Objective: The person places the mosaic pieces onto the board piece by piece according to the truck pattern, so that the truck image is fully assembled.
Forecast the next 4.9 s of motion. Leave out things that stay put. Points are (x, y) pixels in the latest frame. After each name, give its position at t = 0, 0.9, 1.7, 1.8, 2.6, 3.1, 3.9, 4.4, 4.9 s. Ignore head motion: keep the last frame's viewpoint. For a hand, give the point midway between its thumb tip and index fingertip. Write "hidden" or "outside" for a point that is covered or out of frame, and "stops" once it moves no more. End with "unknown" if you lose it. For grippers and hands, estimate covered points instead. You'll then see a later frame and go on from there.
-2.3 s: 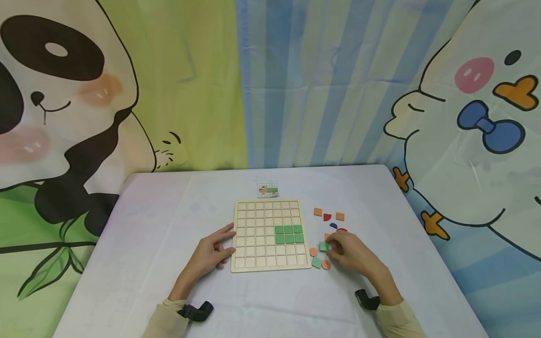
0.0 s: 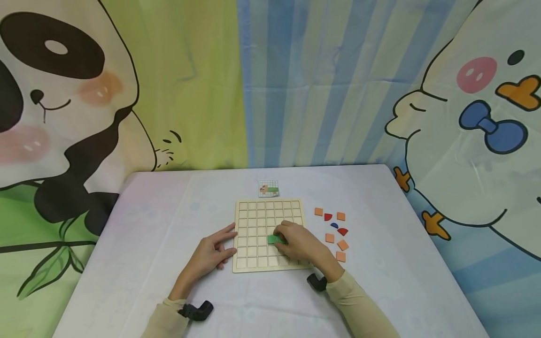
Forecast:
green square tile: (318, 263) (318, 263) (318, 263) (318, 263) (318, 261) (318, 261) (300, 245) (280, 234) (273, 231)
right hand: (272, 242) (283, 242) (317, 254) (319, 259) (319, 268) (320, 267) (301, 250) (280, 237) (272, 234)

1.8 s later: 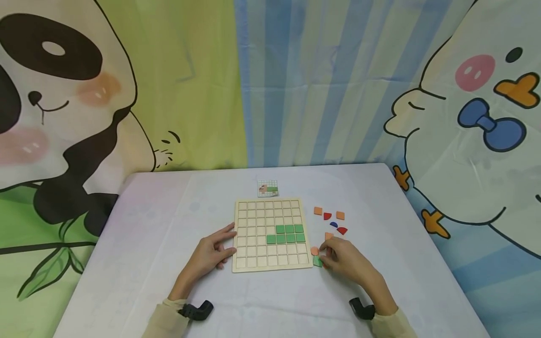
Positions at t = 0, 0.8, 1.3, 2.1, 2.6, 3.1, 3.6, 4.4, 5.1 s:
green square tile: (318, 261) (317, 260) (317, 260) (299, 245) (279, 233) (272, 231) stops
right hand: (318, 258) (319, 267) (319, 266) (301, 250) (279, 237) (271, 234) (270, 232) (273, 230) (312, 212)

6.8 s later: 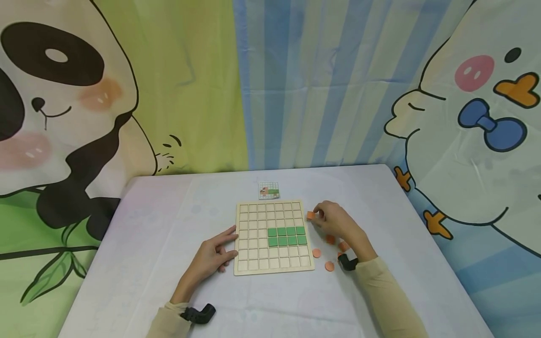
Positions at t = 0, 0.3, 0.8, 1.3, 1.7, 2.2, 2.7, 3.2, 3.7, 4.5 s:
orange square tile: (311, 216) (298, 222) (278, 232) (267, 239) (263, 242) stops
right hand: (311, 218) (298, 224) (278, 234) (267, 240) (263, 243) (263, 244) (263, 245) (290, 240) (322, 239) (331, 244)

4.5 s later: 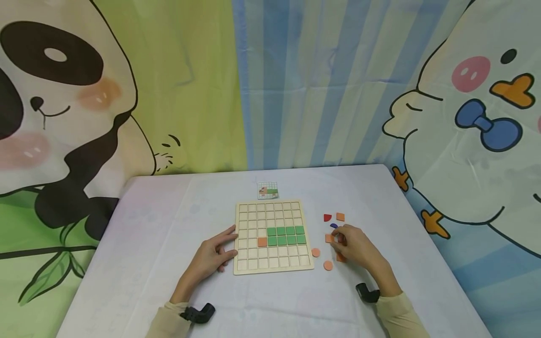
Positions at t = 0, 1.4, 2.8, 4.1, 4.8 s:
orange square tile: (329, 238) (298, 237) (260, 242) (254, 243) (254, 242)
right hand: (330, 243) (297, 241) (260, 245) (254, 244) (295, 239)

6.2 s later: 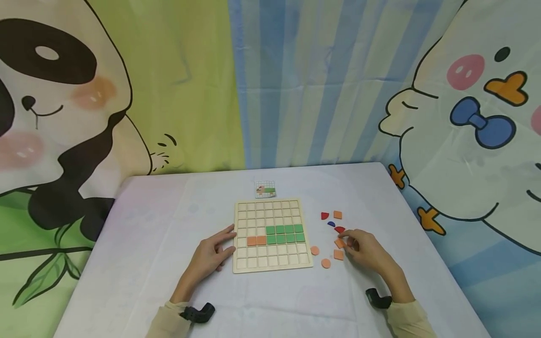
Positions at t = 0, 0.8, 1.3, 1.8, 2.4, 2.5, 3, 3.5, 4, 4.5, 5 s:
orange square tile: (340, 243) (335, 240) (317, 240) (290, 240) (262, 241) (259, 242) (246, 243) (242, 242) stops
right hand: (341, 245) (336, 245) (319, 244) (291, 243) (263, 245) (259, 245) (246, 245) (243, 242) (241, 243) (247, 240) (284, 226)

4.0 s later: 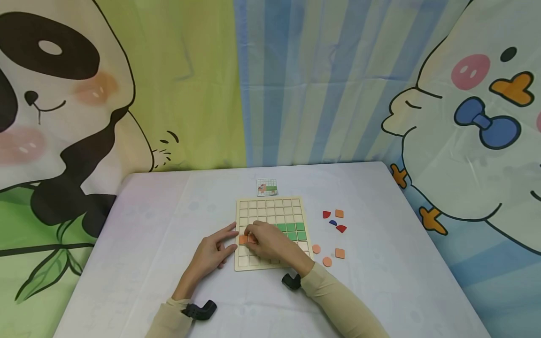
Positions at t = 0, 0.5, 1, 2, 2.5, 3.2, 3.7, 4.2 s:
orange square tile: (339, 213) (339, 213) (339, 213) (340, 213) (340, 213) (338, 213) (325, 216) (303, 223)
right hand: (243, 241) (249, 239) (286, 224) (338, 215) (340, 216) (338, 216) (325, 220) (303, 226)

